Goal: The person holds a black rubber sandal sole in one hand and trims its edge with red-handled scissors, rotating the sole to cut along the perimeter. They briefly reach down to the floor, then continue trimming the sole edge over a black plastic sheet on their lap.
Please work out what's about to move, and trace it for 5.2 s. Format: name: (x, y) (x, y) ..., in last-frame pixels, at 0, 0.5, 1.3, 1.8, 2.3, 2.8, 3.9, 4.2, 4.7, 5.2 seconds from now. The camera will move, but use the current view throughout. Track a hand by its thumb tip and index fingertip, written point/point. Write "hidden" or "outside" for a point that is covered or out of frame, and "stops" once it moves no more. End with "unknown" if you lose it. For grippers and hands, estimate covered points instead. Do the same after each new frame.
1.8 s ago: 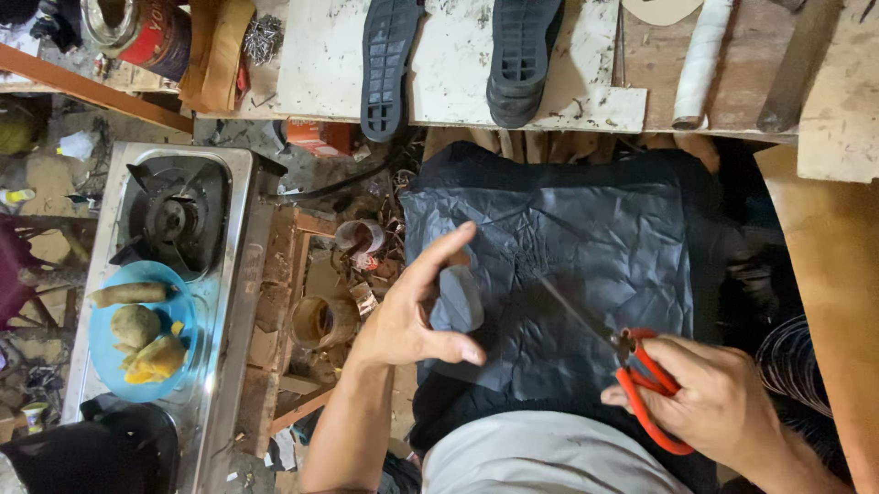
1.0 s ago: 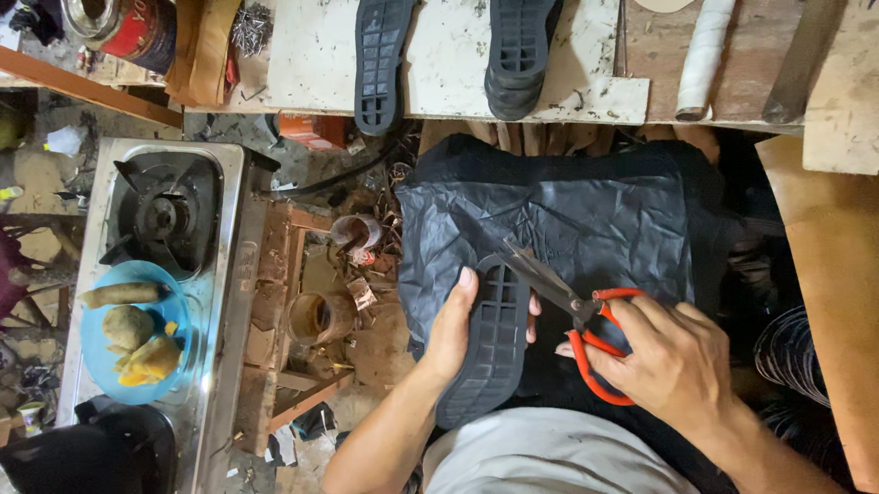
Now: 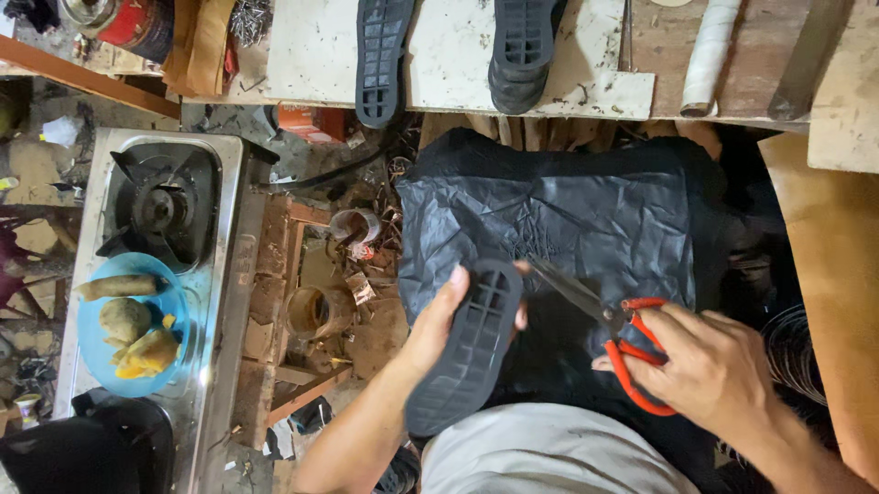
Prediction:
red-handled scissors: (613, 320) (577, 322) (577, 334) (566, 330) (567, 331) (568, 332) (569, 341) (580, 337) (575, 323) (573, 327)
black rubber sole: (470, 346) (509, 322) (458, 30) outside stops
black rubber sole: (380, 47) (380, 47) (380, 47) (380, 47) (380, 47) (379, 23) (479, 250) (511, 260) (497, 271) (510, 291)
left hand: (458, 266)/(522, 270) (461, 278)/(507, 243) (485, 98)/(394, 72) (546, 62)/(501, 76) (437, 49)/(401, 41) (343, 69)/(364, 62) (490, 278)/(484, 243) (510, 290)/(508, 254) (488, 281)/(478, 244) (495, 298)/(494, 263)
right hand: (603, 368)/(638, 317) (560, 360)/(600, 327) (565, 361)/(596, 340) (562, 358)/(585, 332) (560, 360)/(587, 336) (560, 357)/(586, 332) (556, 379)/(581, 358) (558, 361)/(584, 358) (559, 362)/(584, 319) (556, 368)/(584, 318)

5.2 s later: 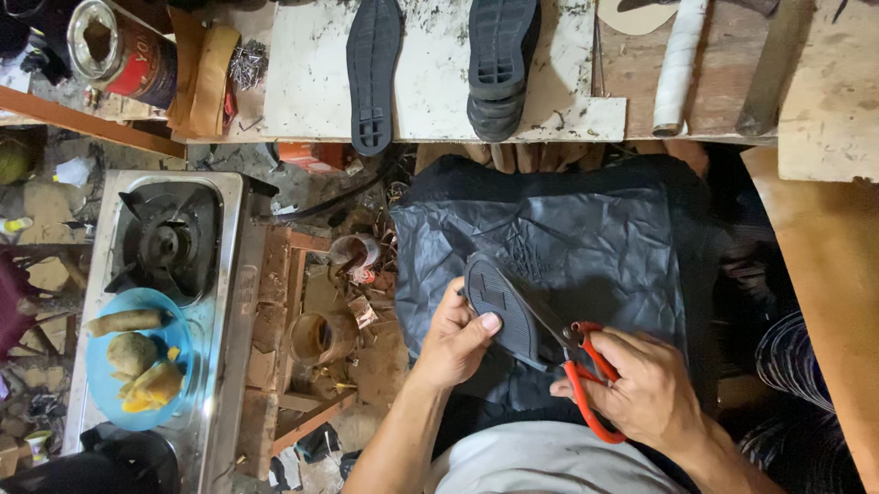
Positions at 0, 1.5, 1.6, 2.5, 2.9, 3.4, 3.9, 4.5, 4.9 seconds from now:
red-handled scissors: (569, 343) (574, 332) (571, 330) (615, 362) (593, 360) (611, 382) (578, 313) (565, 350) (573, 357)
black rubber sole: (504, 310) (502, 310) (506, 316) (481, 339) (489, 344) (490, 352) (523, 341) (448, 296) (451, 291)
left hand: (492, 317)/(490, 283) (480, 307)/(489, 282) (485, 312)/(495, 287) (468, 332)/(482, 316) (477, 338)/(494, 320) (482, 352)/(498, 328) (509, 372)/(516, 330) (454, 304)/(449, 279) (449, 300)/(439, 271)
right hand: (554, 385)/(579, 334) (556, 380)/(586, 340) (552, 378)/(582, 325) (610, 418)/(624, 363) (592, 422)/(608, 350) (624, 432)/(630, 379) (554, 347)/(566, 335) (559, 393)/(578, 359) (566, 413)/(582, 353)

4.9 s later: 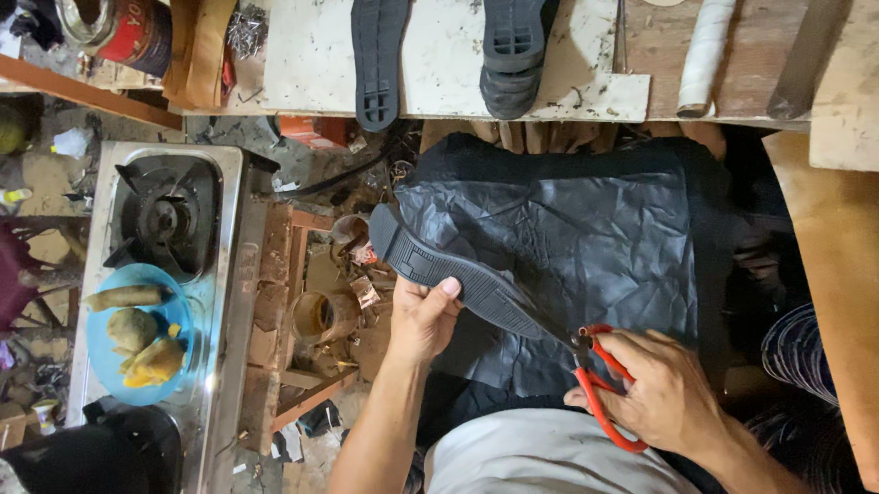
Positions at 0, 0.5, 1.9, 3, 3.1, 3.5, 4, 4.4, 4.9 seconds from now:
red-handled scissors: (578, 344) (581, 353) (586, 352) (574, 355) (572, 354) (593, 347) (579, 322) (571, 328) (609, 353)
black rubber sole: (457, 276) (446, 277) (469, 286) (519, 325) (518, 325) (525, 311) (501, 284) (515, 304) (501, 314)
left hand: (453, 284)/(443, 254) (450, 287)/(440, 264) (464, 286)/(456, 243) (521, 312)/(516, 277) (520, 312)/(516, 276) (521, 301)/(516, 260) (469, 276)/(482, 244) (495, 304)/(506, 272) (495, 328)/(509, 280)
right hand: (568, 399)/(587, 341) (572, 401)/(598, 369) (574, 401)/(595, 362) (566, 392)/(571, 358) (567, 388)/(568, 362) (578, 401)/(568, 372) (562, 370)/(588, 327) (549, 382)/(575, 314) (591, 412)/(616, 356)

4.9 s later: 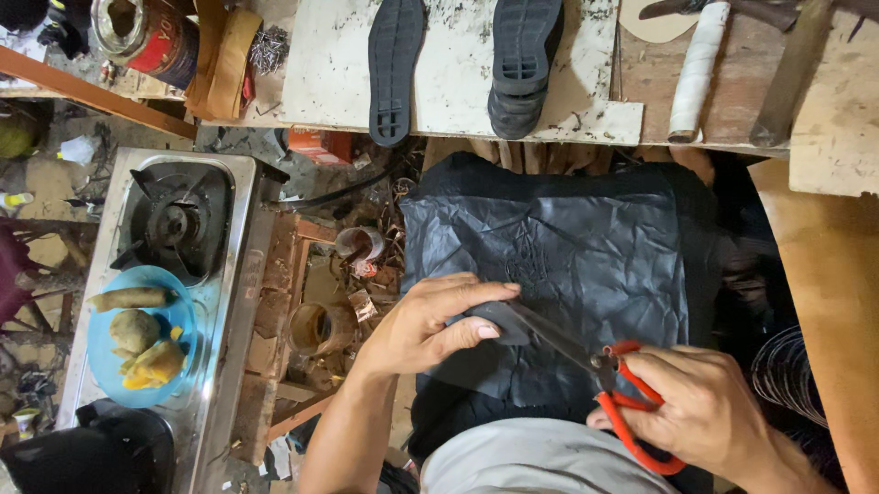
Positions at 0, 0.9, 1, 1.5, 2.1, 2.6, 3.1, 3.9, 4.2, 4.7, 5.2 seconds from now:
red-handled scissors: (604, 365) (582, 321) (581, 322) (603, 335) (612, 357) (623, 344) (598, 330) (611, 317) (642, 283) (579, 347) (591, 337)
black rubber sole: (501, 322) (489, 352) (490, 348) (478, 367) (465, 397) (462, 385) (480, 303) (536, 387) (484, 281) (476, 260) (490, 269)
left hand: (495, 336)/(510, 290) (461, 268)/(532, 261) (465, 272)/(535, 265) (470, 280)/(537, 277) (489, 311)/(523, 379) (484, 300)/(542, 322) (409, 239)/(461, 212) (507, 402)/(534, 371) (486, 298)/(489, 280) (481, 283)/(472, 248) (489, 288)/(488, 248)
right hand: (587, 423)/(612, 367) (570, 363)/(611, 316) (571, 363)/(613, 320) (599, 384)/(634, 330) (617, 400)/(639, 345) (622, 390)/(651, 340) (575, 393)/(575, 344) (607, 369)/(600, 336) (612, 325)/(623, 300) (565, 389)/(593, 352) (568, 375)/(599, 333)

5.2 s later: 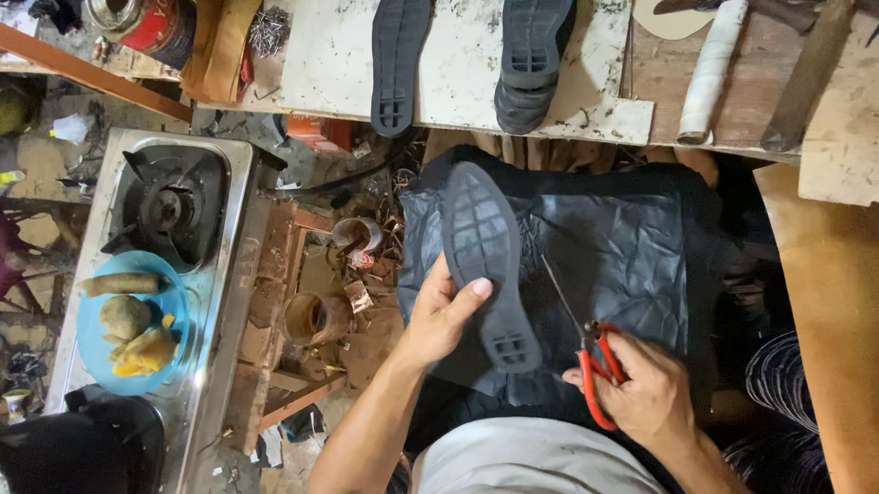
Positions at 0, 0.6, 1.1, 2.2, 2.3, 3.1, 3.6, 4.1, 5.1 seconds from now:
red-handled scissors: (588, 338) (610, 302) (615, 309) (633, 346) (633, 348) (586, 340) (571, 332) (573, 334) (570, 347)
black rubber sole: (489, 266) (516, 312) (511, 323) (470, 352) (470, 352) (501, 157) outside (545, 23) (545, 23)
black rubber sole: (397, 56) (397, 56) (397, 56) (397, 56) (397, 56) (397, 56) (397, 56) (397, 38) (438, 247)
left hand: (488, 285)/(488, 245) (502, 325)/(513, 300) (496, 337)/(507, 312) (448, 357)/(477, 337) (448, 358)/(476, 341) (452, 173)/(452, 102) (526, 12)/outside (414, 90)/(368, 65) (464, 277)/(451, 242)
right hand: (564, 375)/(597, 333) (587, 342)/(639, 312) (605, 348)/(650, 314) (643, 387)/(666, 335) (642, 390)/(664, 333) (582, 367)/(599, 347) (572, 370)/(576, 360) (580, 368)/(579, 356) (552, 398)/(580, 339)

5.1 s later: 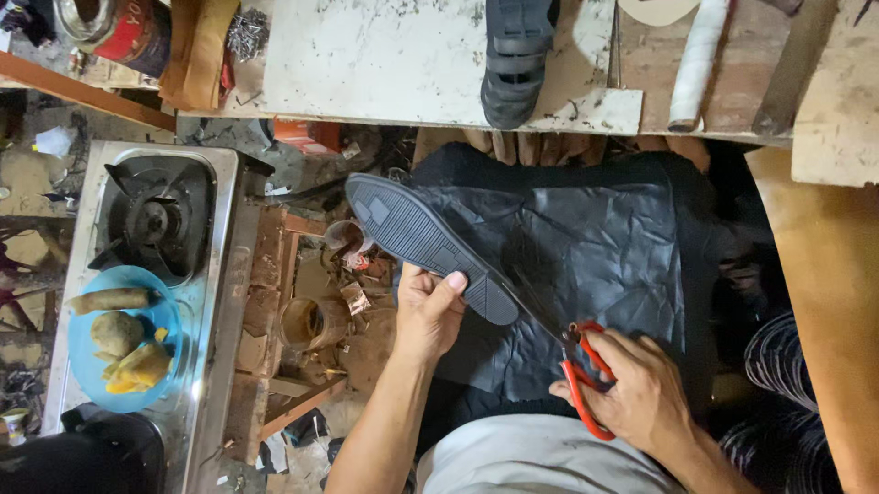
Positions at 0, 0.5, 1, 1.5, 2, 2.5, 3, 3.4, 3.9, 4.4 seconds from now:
red-handled scissors: (569, 342) (555, 345) (569, 367) (569, 368) (569, 363) (568, 372) (563, 368) (567, 373) (562, 374) (554, 366)
black rubber sole: (431, 248) (439, 268) (433, 267) (448, 274) (451, 285) (458, 284) (473, 299) (465, 288) (478, 294) (480, 301)
left hand: (459, 276)/(445, 241) (456, 290)/(439, 255) (461, 300)/(443, 257) (474, 315)/(462, 268) (473, 311)/(472, 289) (476, 310)/(474, 282) (496, 325)/(495, 305) (483, 312)/(474, 282) (487, 319)/(481, 282) (489, 316)/(489, 291)
right hand: (553, 393)/(579, 333) (537, 393)/(565, 332) (557, 415)/(580, 365) (557, 417)/(583, 376) (557, 419)/(580, 356) (559, 409)/(576, 374) (547, 417)/(581, 378) (555, 422)/(576, 387) (548, 417)/(579, 393) (539, 414)/(567, 381)

